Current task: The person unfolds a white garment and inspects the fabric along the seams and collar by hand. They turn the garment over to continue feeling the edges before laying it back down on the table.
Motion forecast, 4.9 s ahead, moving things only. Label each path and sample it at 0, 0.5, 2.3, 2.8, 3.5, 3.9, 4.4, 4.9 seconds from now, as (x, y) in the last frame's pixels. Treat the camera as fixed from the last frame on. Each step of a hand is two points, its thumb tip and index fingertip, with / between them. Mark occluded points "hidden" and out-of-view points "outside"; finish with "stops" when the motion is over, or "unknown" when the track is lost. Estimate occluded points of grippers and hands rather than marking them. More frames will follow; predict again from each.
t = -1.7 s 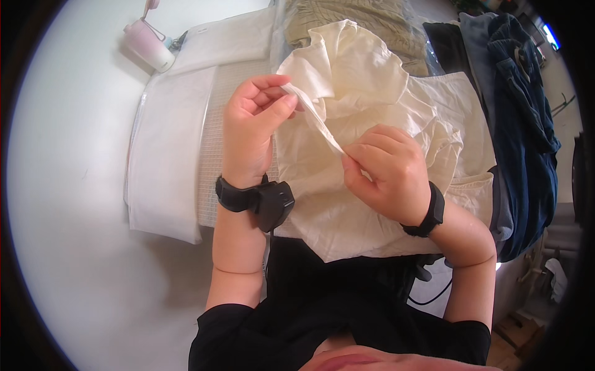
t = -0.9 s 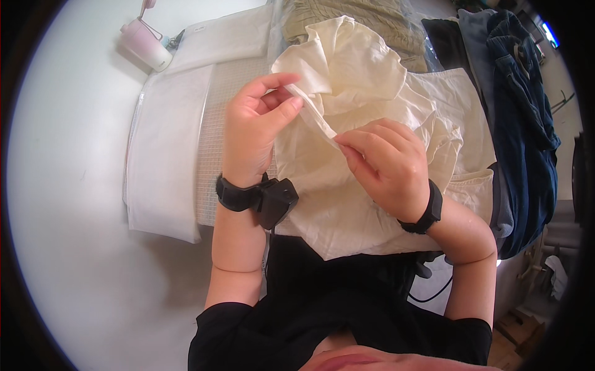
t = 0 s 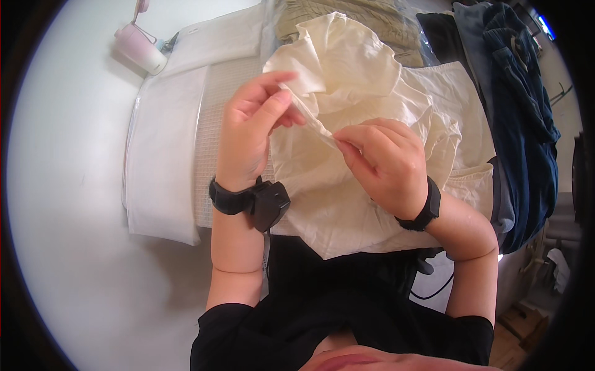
left hand: (288, 88)/(298, 78) (300, 97)/(304, 141) (280, 86)/(289, 93) (281, 84)/(290, 93) (288, 88)/(289, 80) (300, 100)/(297, 78) (306, 106)/(312, 90) (307, 109)/(299, 73)
right hand: (348, 142)/(351, 138) (353, 133)/(357, 131) (357, 139)/(351, 114) (350, 147)/(341, 134) (349, 148)/(342, 136) (346, 145)/(344, 137) (347, 145)/(347, 140) (350, 145)/(343, 134)

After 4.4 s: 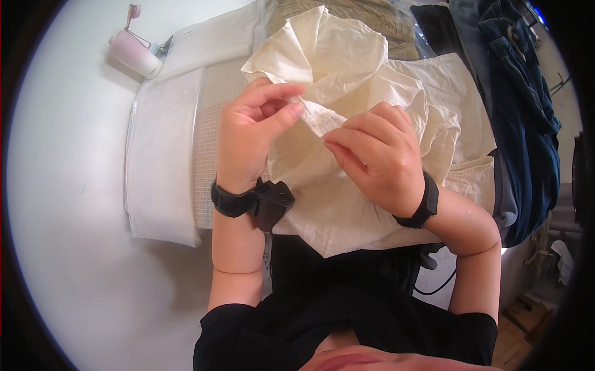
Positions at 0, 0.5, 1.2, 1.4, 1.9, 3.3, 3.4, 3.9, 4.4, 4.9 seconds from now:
white garment: (353, 106) (353, 106) (355, 106) (358, 105) (358, 118) (369, 121) (368, 121) (370, 127) stops
left hand: (300, 105)/(304, 88) (301, 107)/(291, 72) (299, 106)/(306, 125) (326, 109)/(323, 134) (308, 96)/(314, 115) (302, 94)/(313, 108) (310, 103)/(318, 111) (315, 112)/(317, 115) (337, 138)/(334, 136) (326, 126)/(330, 122)
right hand: (342, 142)/(342, 137) (346, 142)/(338, 131) (345, 134)/(344, 128) (345, 140)/(342, 133) (371, 141)/(371, 135) (371, 136)/(366, 155) (370, 137)/(365, 156) (368, 143)/(364, 160) (364, 143)/(358, 161) (364, 142)/(362, 158)

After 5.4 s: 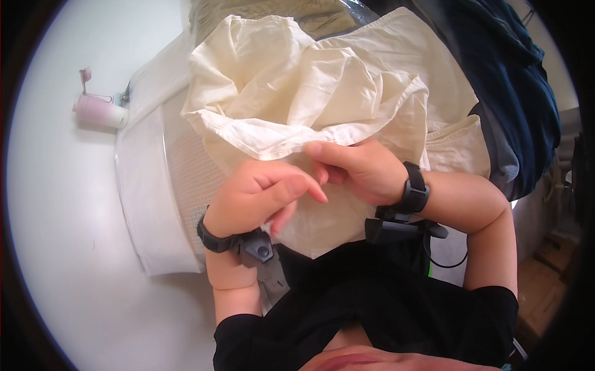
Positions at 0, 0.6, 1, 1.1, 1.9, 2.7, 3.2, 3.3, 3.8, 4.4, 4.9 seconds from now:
white garment: (321, 124) (325, 117) (317, 119) (317, 120) (321, 117) (314, 112) (337, 132) (341, 132) (337, 119) (335, 122) (338, 118)
left hand: (306, 177)/(310, 203) (289, 121)/(315, 150) (266, 128)/(301, 154) (265, 128)/(301, 153) (246, 128)/(283, 149) (302, 118)/(322, 146) (308, 94)/(330, 115) (313, 97)/(328, 123) (299, 106)/(318, 140) (315, 108)/(324, 133) (315, 116)/(324, 144)
right hand: (313, 139)/(315, 157) (312, 131)/(305, 151) (317, 133)/(324, 151) (316, 132)/(324, 151) (325, 126)/(340, 153) (321, 119)/(318, 144) (342, 89)/(340, 114) (348, 83)/(340, 111) (351, 102)/(362, 132) (364, 199)/(353, 191) (399, 131)/(394, 123)

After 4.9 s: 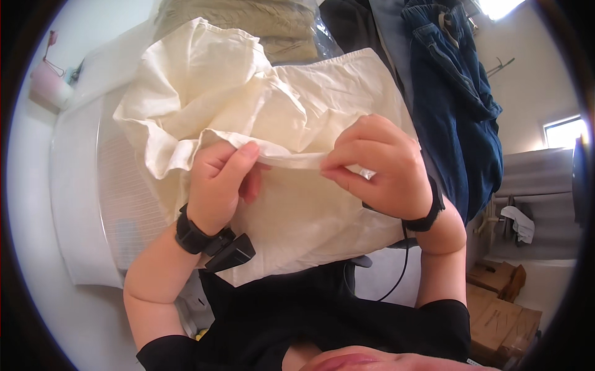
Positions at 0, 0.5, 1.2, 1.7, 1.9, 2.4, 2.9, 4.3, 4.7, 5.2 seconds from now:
left hand: (253, 141)/(258, 171) (276, 173)/(281, 191) (239, 141)/(251, 156) (239, 141)/(251, 151) (236, 137)/(258, 157) (253, 206)/(299, 223) (296, 186)/(286, 227) (289, 221)/(288, 217) (294, 227)/(299, 212) (290, 232)/(311, 202)
right hand: (338, 168)/(335, 160) (341, 188)/(341, 185) (353, 171)/(331, 145) (356, 151)/(338, 132) (356, 162)/(350, 153) (344, 157)/(349, 161) (338, 200)/(330, 194) (350, 155)/(346, 140) (332, 123)/(332, 166) (338, 132)/(340, 150)

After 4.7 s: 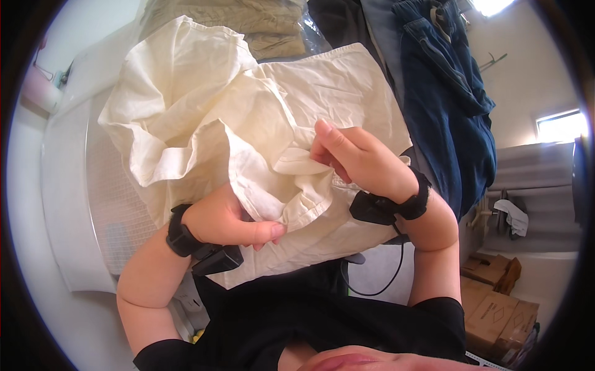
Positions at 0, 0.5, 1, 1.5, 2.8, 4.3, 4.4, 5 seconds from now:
white garment: (262, 144) (262, 143) (261, 145) (255, 138) (178, 199) (129, 206) (131, 212) (178, 194)
left hand: (282, 227)/(286, 211) (279, 232)/(299, 200) (273, 200)/(282, 192) (236, 124)/(264, 123) (127, 281)/(107, 257) (100, 284)/(94, 274) (99, 287)/(94, 277) (123, 292)/(121, 284)
right hand: (319, 119)/(320, 163) (324, 128)/(327, 147) (326, 124)/(313, 117) (299, 169)/(287, 153) (117, 148)/(144, 118) (64, 91)/(66, 71) (66, 103)/(66, 85) (405, 190)/(399, 174)

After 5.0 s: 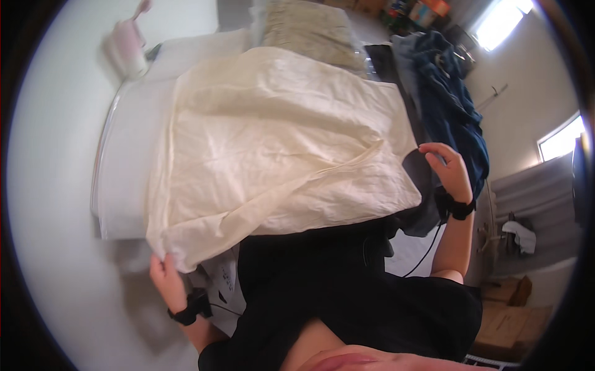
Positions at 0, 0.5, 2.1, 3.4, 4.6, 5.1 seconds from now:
white garment: (279, 153) (302, 140) (270, 140) (279, 127) stops
left hand: (171, 249)/(170, 243) (102, 216)/(103, 202) (242, 101)/(243, 83) (354, 120)/(352, 118) (346, 112)/(346, 112) (344, 116)/(344, 115)
right hand: (430, 154)/(425, 146) (402, 183)/(404, 165) (358, 101)/(356, 94) (367, 111)/(368, 97) (371, 105)/(367, 99) (371, 107)/(364, 99)

